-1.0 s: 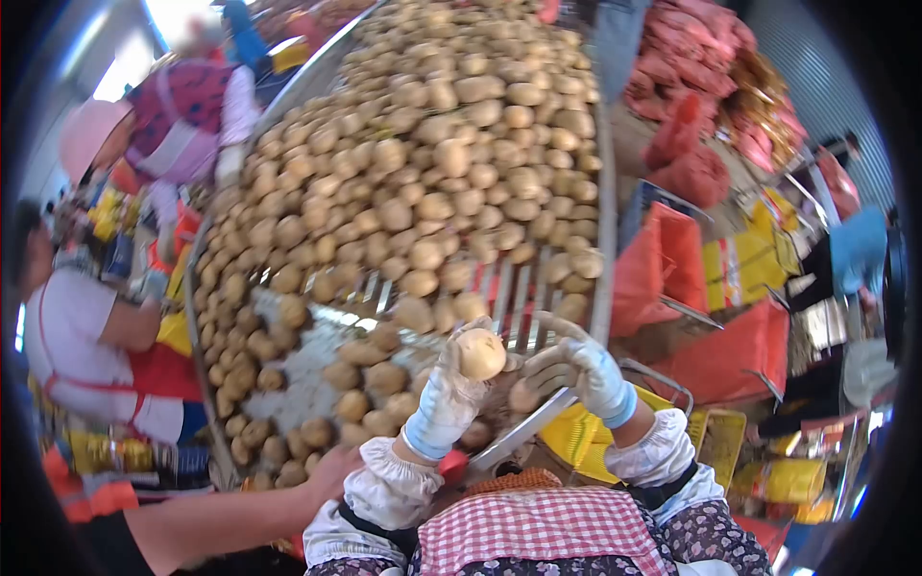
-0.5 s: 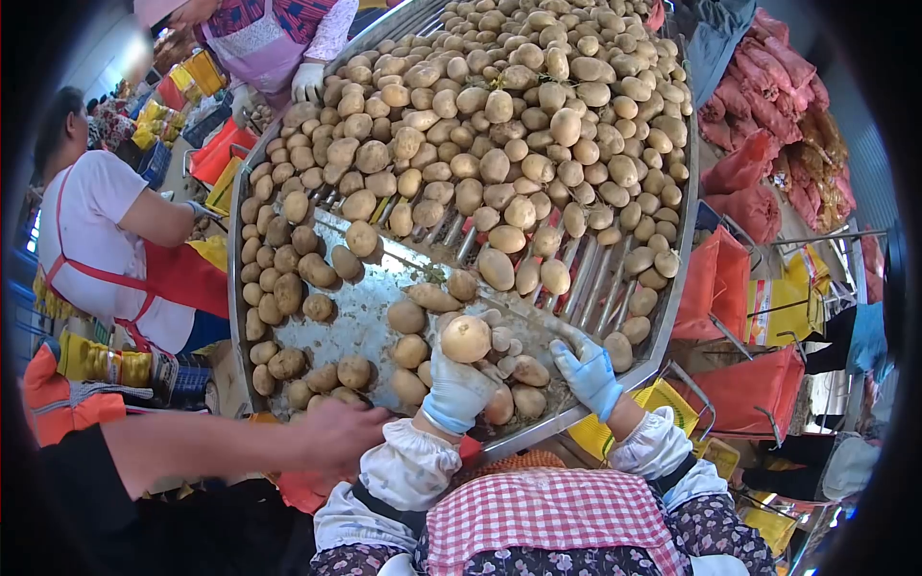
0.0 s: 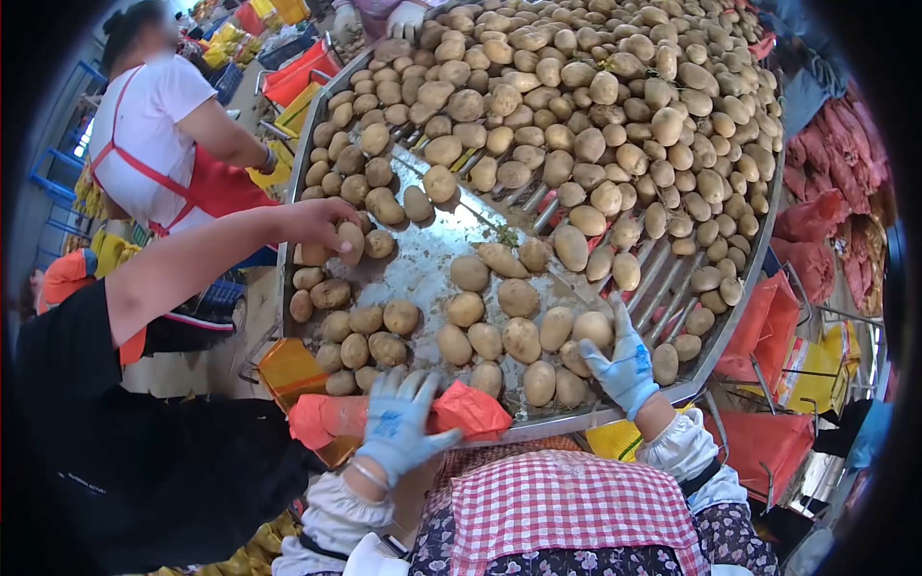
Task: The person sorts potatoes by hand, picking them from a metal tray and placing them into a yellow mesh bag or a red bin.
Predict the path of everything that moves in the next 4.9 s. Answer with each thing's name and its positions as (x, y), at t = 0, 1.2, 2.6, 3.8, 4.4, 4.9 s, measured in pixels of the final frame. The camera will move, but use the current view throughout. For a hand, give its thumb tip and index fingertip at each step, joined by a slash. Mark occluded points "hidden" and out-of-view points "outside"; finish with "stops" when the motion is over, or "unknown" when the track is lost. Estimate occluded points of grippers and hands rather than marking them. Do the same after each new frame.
rolled red plastic sack: (401, 415) (430, 409) (450, 413) stops
left hand: (453, 425)/(438, 377) (431, 420)/(420, 388) (420, 347)/(417, 302) (292, 306)/(270, 291) (341, 292)/(329, 277) (359, 205)/(345, 179)
right hand: (579, 348)/(608, 302) (540, 424)/(527, 398) (587, 346)/(604, 319) (536, 266)/(542, 256) (507, 288)/(498, 276) (444, 303)/(444, 274)

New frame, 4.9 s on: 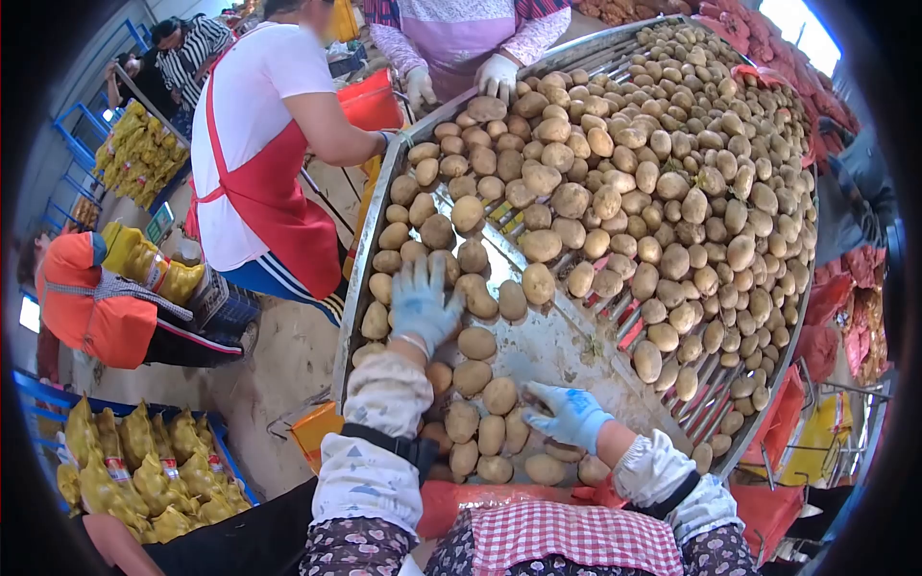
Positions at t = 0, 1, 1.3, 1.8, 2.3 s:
pair of potatoes: hidden hidden (583, 360) (606, 365) (623, 385)
left hand: (455, 293)/(443, 260) (420, 227)/(404, 222) (505, 303)/(502, 289) (409, 258)/(390, 231) (509, 319)/(520, 286)
right hand: (537, 410)/(536, 379) (603, 352)/(604, 342) (592, 333)/(569, 324) (596, 354)/(595, 356) (650, 355)/(609, 356)

